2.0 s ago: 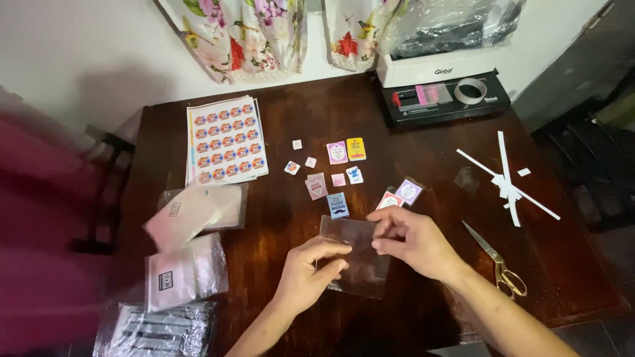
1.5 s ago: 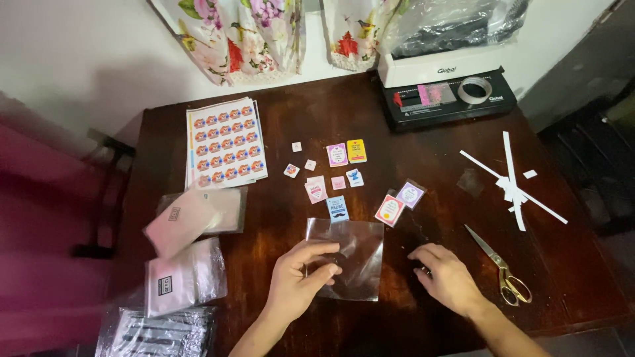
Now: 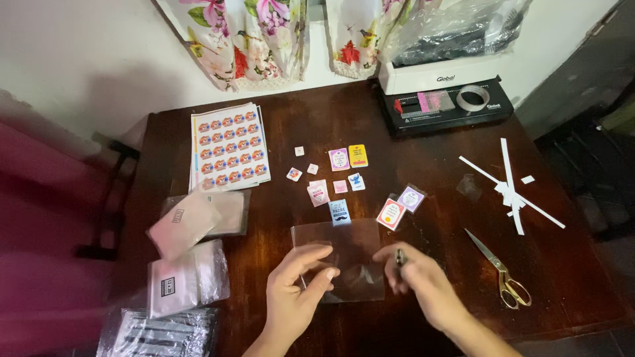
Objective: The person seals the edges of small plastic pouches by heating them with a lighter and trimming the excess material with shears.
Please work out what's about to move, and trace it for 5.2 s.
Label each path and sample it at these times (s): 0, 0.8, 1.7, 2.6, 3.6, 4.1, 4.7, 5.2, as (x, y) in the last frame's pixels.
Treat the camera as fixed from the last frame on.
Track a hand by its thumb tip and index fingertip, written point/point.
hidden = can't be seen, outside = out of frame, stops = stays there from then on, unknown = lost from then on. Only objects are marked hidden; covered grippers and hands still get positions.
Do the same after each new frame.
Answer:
clear plastic pouch: (339, 261) (347, 274) (346, 275) (348, 277) (340, 268) (349, 265) (351, 265) (348, 261)
teal lighter: (401, 261) (397, 234) (391, 267) (395, 279) (417, 273) hidden hidden hidden
left hand: (330, 272)/(329, 251) (336, 281)/(337, 261) (334, 281)/(335, 261) (337, 284)/(338, 263) (331, 277)/(332, 256) (335, 277)/(339, 256) (280, 251)/(306, 236) (340, 263)/(321, 226)
right hand: (403, 266)/(380, 263) (403, 218)/(393, 241) (389, 250)/(386, 273) (397, 260)/(393, 278) (397, 285)/(399, 263) (370, 269)/(369, 262) (391, 286)/(371, 264) (372, 263)/(363, 260)

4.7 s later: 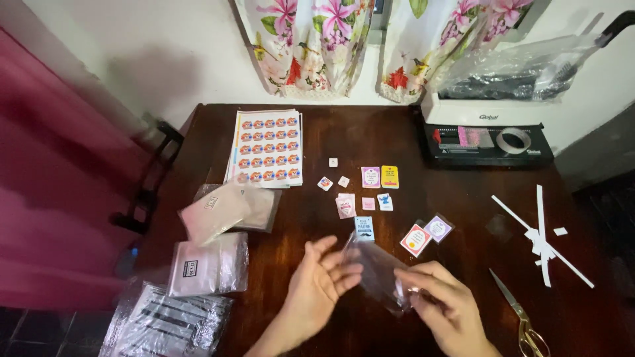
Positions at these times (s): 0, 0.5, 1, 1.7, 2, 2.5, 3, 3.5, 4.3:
clear plastic pouch: (378, 275) (376, 270) (381, 272) (377, 268) (386, 263) (402, 243) (399, 247) stops
left hand: (313, 249)/(336, 239) (369, 270)/(356, 232) (375, 276)/(379, 260) (370, 265)/(375, 254) (376, 260)/(381, 251) (393, 258)/(394, 227) (393, 254)/(399, 228) (393, 260)/(395, 229) (390, 265)/(393, 232)
right hand: (415, 302)/(399, 277) (399, 277)/(389, 273) (392, 269)/(392, 272) (405, 286)/(418, 270) (410, 276)/(409, 262) (412, 256)/(423, 260) (409, 260)/(416, 258) (408, 260)/(414, 259) (408, 266)/(415, 260)

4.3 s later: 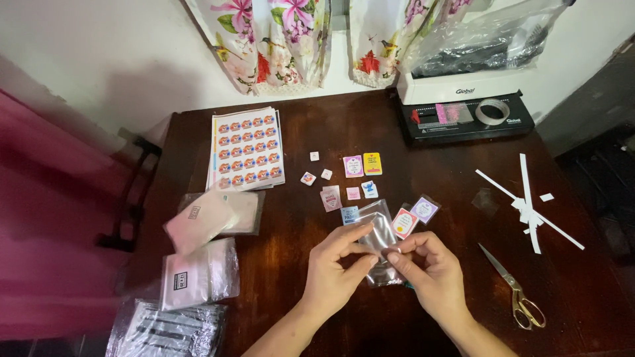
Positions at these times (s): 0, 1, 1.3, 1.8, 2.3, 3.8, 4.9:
clear plastic pouch: (380, 243) (343, 247) (334, 246) (307, 209) (324, 214) (372, 260) (336, 273)
gold-handled shears: (515, 288) (523, 298) (515, 297) (467, 293) (391, 287) (402, 285) (505, 294)
left hand: (373, 259)/(371, 225) (339, 259)/(331, 228) (330, 260)/(322, 229) (313, 226)/(294, 195) (332, 234)/(313, 200) (370, 280)/(361, 240) (330, 276)/(332, 264)
right hand: (394, 257)/(400, 249) (527, 331)/(540, 315) (513, 330)/(521, 326) unknown

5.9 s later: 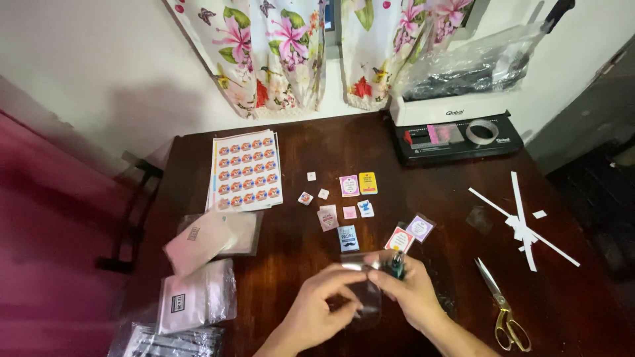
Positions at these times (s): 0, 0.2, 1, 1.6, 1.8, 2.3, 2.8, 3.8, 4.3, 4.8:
clear plastic pouch: (361, 288) (362, 290) (355, 295) (354, 300) (353, 300) (353, 299) (352, 299) (361, 307) stops
teal lighter: (397, 266) (399, 264) (390, 265) (393, 278) (391, 271) (386, 265) (382, 295) (402, 293) (389, 301) (398, 309)
left hand: (354, 307)/(366, 277) (357, 308)/(361, 273) (356, 309)/(356, 271) (353, 315)/(349, 254) (353, 316)/(348, 254) (351, 317)/(346, 255) (352, 314)/(346, 253) (359, 320)/(357, 257) stops
right hand: (373, 276)/(371, 265) (372, 267)/(374, 263) (400, 241)/(383, 268) (391, 260)/(382, 284) (390, 249)/(379, 272) (384, 247)/(378, 271) (382, 272)/(377, 296) (413, 284)/(391, 295) (390, 282)/(385, 303) (415, 307)/(393, 317)

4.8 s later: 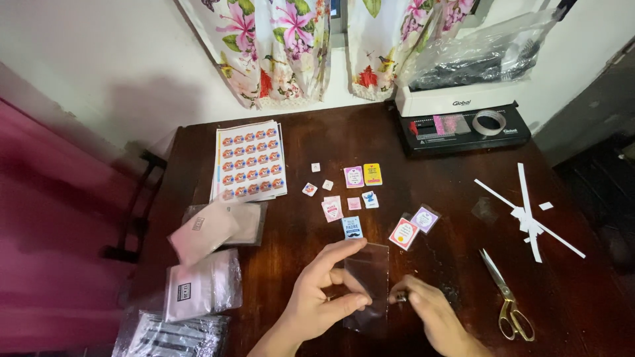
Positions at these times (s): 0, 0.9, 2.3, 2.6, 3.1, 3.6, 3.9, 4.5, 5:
clear plastic pouch: (366, 291) (361, 273) (377, 300) (381, 300) (387, 304) (396, 305) (406, 305) (434, 303) (478, 226)
teal lighter: (401, 297) (433, 314) stops
gold-handled shears: (508, 297) (505, 298) (445, 318) (448, 316) (446, 318) (450, 318) (459, 320) (482, 320) (526, 300)
left hand: (363, 301)/(360, 245) (359, 283)/(368, 250) (361, 314)/(388, 270) (364, 313)/(391, 270) (368, 318)/(398, 277) (378, 318)/(409, 279) (389, 316)/(422, 277) (420, 311)/(454, 271) (475, 229)/(499, 203)
right hand: (417, 294)/(395, 305) (501, 328)/(519, 316) outside/(484, 349) outside/(487, 355) outside/(481, 356) outside outside outside (528, 336)/(535, 328)

